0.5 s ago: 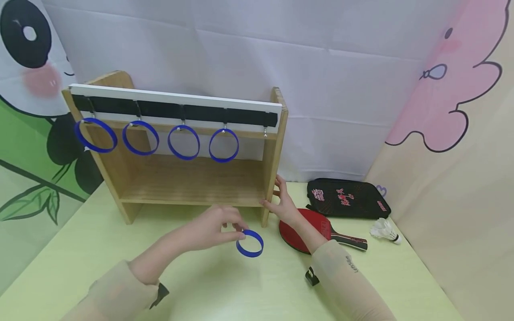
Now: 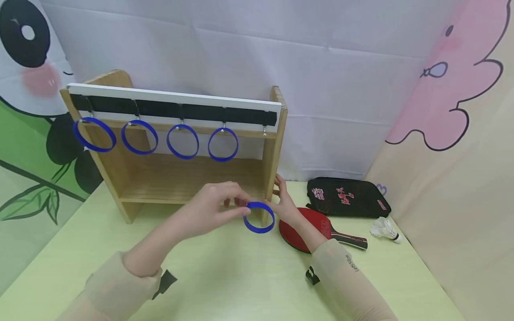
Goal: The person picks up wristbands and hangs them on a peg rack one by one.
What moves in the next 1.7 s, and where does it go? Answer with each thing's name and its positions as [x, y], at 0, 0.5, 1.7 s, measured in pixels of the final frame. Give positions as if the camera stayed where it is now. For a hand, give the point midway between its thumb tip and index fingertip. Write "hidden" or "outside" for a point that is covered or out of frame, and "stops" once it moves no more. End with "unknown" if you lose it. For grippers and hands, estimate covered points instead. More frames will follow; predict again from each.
blue wristband: [259, 218] [266, 172] [258, 146]
left hand: [244, 210] [245, 169] [242, 158]

